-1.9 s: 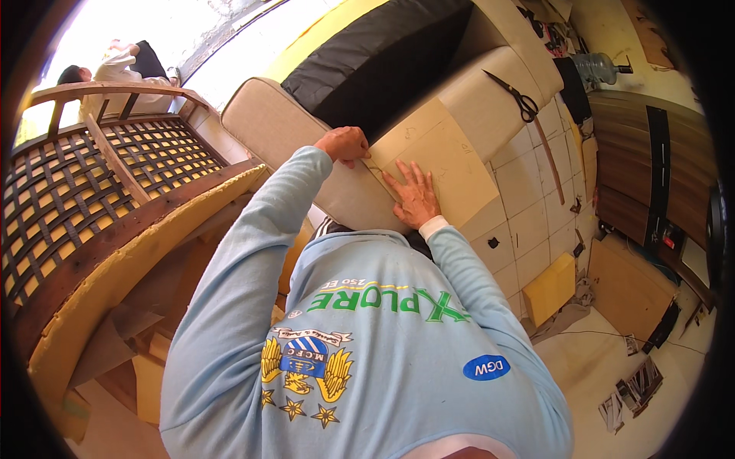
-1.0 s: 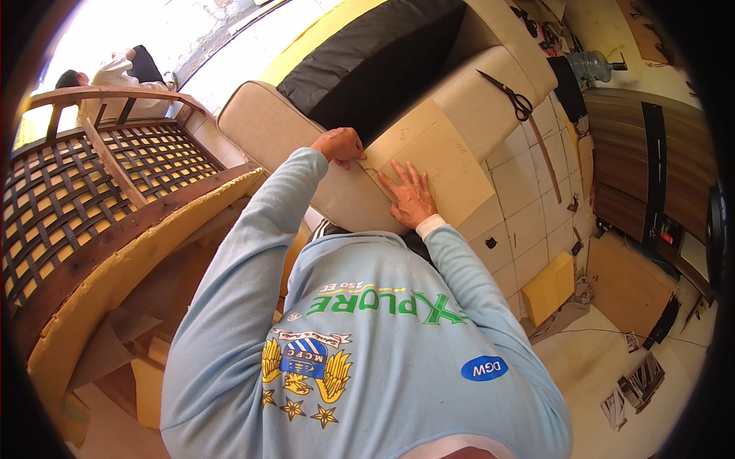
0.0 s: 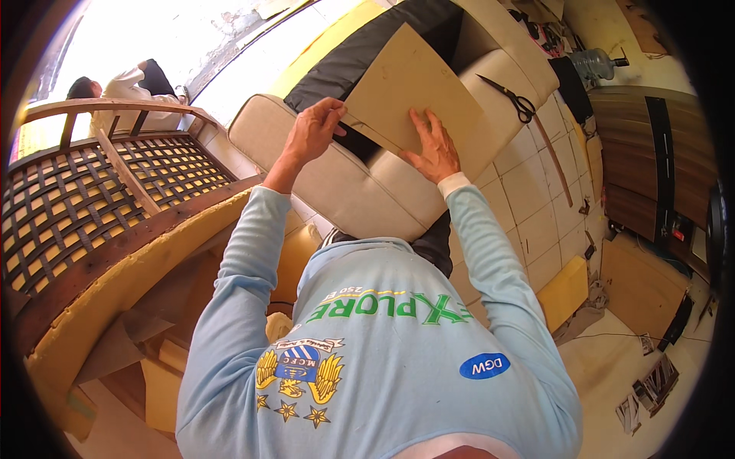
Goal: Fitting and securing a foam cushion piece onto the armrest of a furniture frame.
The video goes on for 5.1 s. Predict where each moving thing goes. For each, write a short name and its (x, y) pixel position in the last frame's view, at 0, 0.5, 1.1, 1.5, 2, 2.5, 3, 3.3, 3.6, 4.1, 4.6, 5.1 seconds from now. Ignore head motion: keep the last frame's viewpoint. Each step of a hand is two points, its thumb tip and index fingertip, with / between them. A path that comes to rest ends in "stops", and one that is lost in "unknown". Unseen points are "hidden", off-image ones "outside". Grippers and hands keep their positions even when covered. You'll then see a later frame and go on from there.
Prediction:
tan cardboard pattern sheet: (412, 98) (384, 65) (406, 113) (428, 171) (422, 173) (432, 172) (432, 171) (432, 168) (433, 170) (430, 166) (430, 163) (438, 175)
left hand: (344, 110)/(345, 111) (312, 87)/(317, 86) (330, 113)/(334, 118) (407, 170)/(398, 142) (429, 193)/(415, 163) (435, 177)/(412, 156) (436, 177)/(414, 157) (437, 181)/(415, 159) (437, 181)/(414, 160) (437, 182)/(415, 163) (412, 182)/(395, 171) (375, 184)/(370, 187)
right hand: (406, 153)/(414, 110) (403, 118)/(429, 76) (441, 155)/(452, 155) (438, 225)/(445, 220) (393, 159)/(375, 144) (381, 164)/(371, 161) (378, 164)/(369, 160) (381, 168)/(370, 162) (380, 167)/(372, 172) (378, 168)/(375, 168) stops

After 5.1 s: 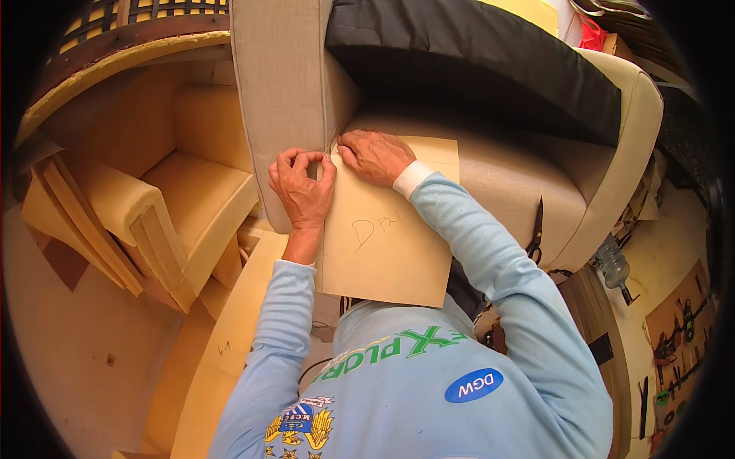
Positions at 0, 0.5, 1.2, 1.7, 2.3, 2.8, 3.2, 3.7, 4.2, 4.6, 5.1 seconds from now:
tan cardboard pattern sheet: (388, 218) (385, 220) (384, 215) (385, 213) (386, 208) (389, 208) (386, 210) (391, 202) (382, 207) (384, 209) (386, 201)
left hand: (326, 160)/(319, 157) (322, 167)/(313, 167) (323, 165)/(314, 164) (322, 162)/(319, 155) (322, 170)/(316, 154) (326, 180)/(308, 161) (336, 191)/(317, 169) (359, 199)/(339, 169) (359, 196)/(345, 165) (381, 190)/(369, 160) (388, 195)/(373, 159)
right hand: (344, 148)/(347, 147) (338, 157)/(341, 147) (336, 159)/(342, 145) (336, 160)/(342, 145) (335, 161)/(342, 146) (333, 169)/(343, 148) (329, 176)/(343, 148) (345, 179)/(341, 149) (367, 178)/(359, 141) (368, 177)/(359, 138) (468, 170)/(472, 150)

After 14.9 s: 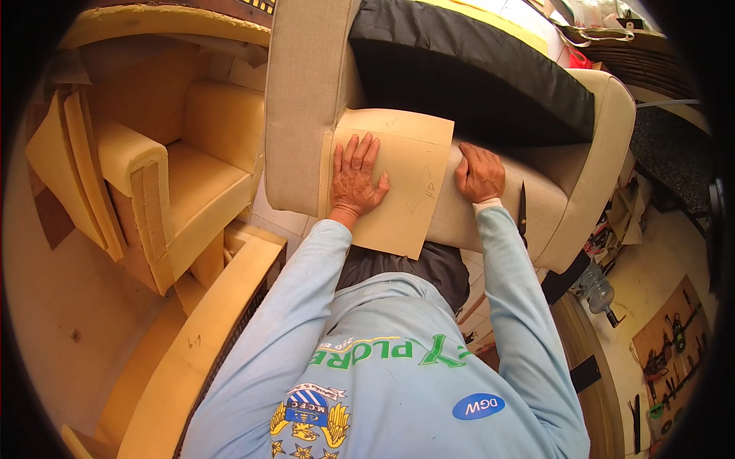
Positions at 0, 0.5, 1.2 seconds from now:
left hand: (384, 176)/(377, 139) (390, 187)/(385, 150) (390, 183)/(389, 153)

